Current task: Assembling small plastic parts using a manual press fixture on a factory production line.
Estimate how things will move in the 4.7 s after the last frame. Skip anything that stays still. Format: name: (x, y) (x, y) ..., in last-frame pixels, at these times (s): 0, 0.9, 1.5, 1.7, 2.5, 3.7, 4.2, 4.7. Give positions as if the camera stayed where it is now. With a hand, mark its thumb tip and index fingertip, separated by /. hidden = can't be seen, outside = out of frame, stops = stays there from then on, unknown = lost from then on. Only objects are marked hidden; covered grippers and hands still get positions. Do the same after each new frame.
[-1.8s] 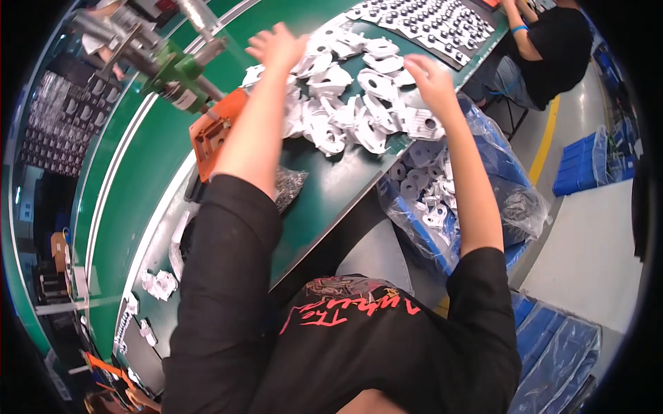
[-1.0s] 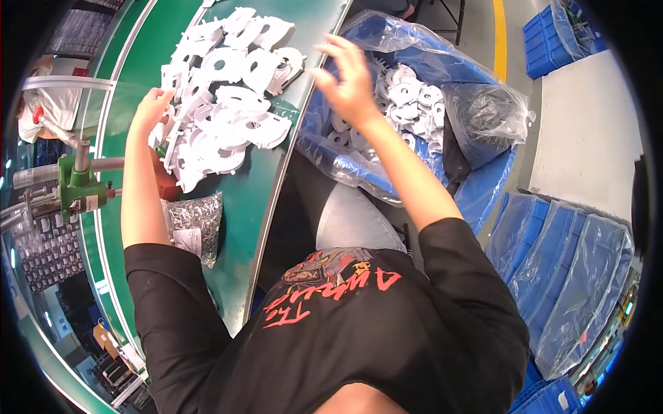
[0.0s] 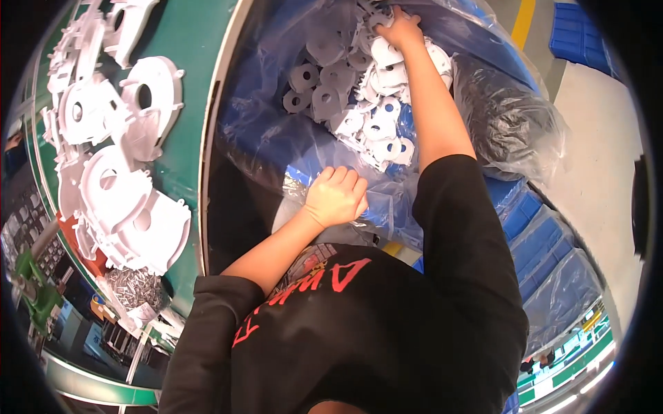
clear plastic bag of dark parts: (508, 126) (508, 126) (508, 126) (508, 126) (406, 70) (418, 63) (385, 65) (391, 57)
left hand: (360, 193)/(353, 190) (361, 191)/(355, 190) (359, 191)/(353, 190) (362, 191)/(355, 190) (361, 191)/(355, 190) (337, 153)/(329, 139) (331, 159)/(326, 157) (334, 159)/(329, 159)
right hand: (375, 25)/(395, 4) (389, 37)/(406, 23) (381, 85)/(390, 74) (385, 135)/(390, 113) (345, 99)/(349, 91) (333, 29)/(333, 14) (370, 37)/(371, 17) (393, 33)/(397, 25)

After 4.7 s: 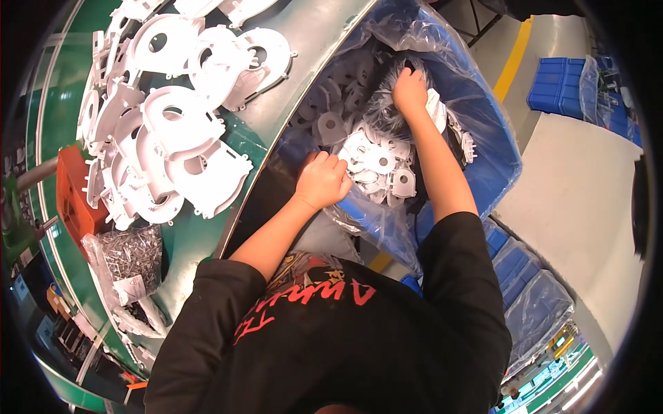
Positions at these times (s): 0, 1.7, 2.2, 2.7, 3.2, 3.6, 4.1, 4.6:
clear plastic bag of dark parts: (394, 98) (539, 356) hidden hidden hidden hidden hidden hidden
left hand: (342, 173)/(339, 172) (323, 164)/(310, 159) (315, 164)/(303, 160) (329, 168)/(317, 162) (329, 139)/(319, 121) (321, 112)/(310, 96) (332, 102)/(314, 79) (352, 112)/(331, 89)
right hand: (401, 78)/(405, 72) (546, 381)/(547, 385) (498, 352)/(495, 354) (535, 335)/(538, 336) (395, 159)/(402, 160) (390, 166)/(401, 169) (392, 173)/(394, 179) (388, 161)/(386, 165)

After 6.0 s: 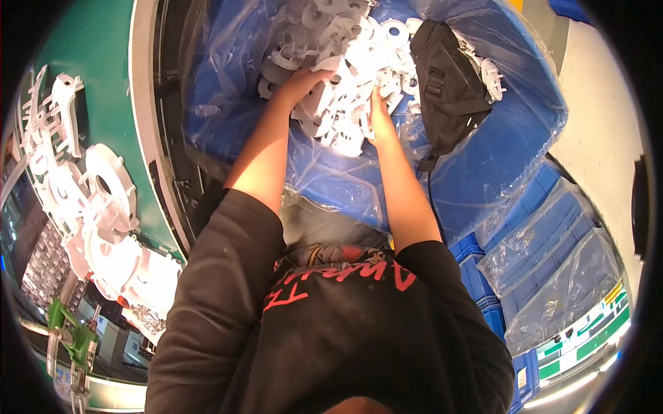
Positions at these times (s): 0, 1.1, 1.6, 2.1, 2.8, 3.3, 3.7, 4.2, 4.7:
large bunch of white plastic housings: (340, 98) hidden (64, 246) (75, 234) (88, 223) (88, 223) hidden hidden hidden

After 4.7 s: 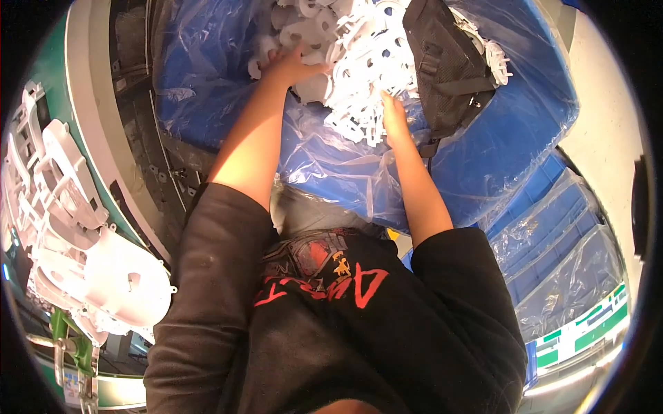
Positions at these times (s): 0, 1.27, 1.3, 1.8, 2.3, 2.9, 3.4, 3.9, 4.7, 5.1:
small bunch of white plastic housings: (352, 93) (345, 96) (345, 96) (347, 87) (354, 97) (423, 94) hidden (58, 285) hidden hidden
white plastic housing: hidden hidden hidden hidden hidden hidden hidden hidden (253, 355) (294, 187)
left hand: (322, 71)/(299, 40) (303, 63)/(292, 63) (307, 63)/(294, 60) (337, 56)/(319, 45) (355, 81)/(341, 71) (393, 153)/(376, 65) (89, 403)/(50, 348) (67, 308)/(50, 298) (237, 351)/(212, 362) (318, 190)/(290, 159)
right hand: (380, 91)/(378, 96) (378, 98)/(376, 101) (371, 102)/(375, 100) (369, 81)/(392, 86) (384, 76)/(386, 72) (478, 98)/(467, 44) unknown

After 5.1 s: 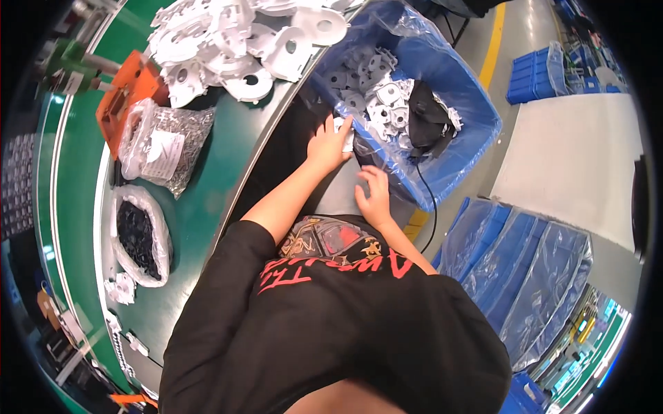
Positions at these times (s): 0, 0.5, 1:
white plastic housing: (344, 135) (343, 151) (414, 162)
left hand: (349, 156)/(349, 116) (330, 151)/(336, 141) (366, 187)/(376, 161)
right hand: (357, 186)/(361, 173) (364, 184)/(362, 179) (416, 149)/(412, 141)

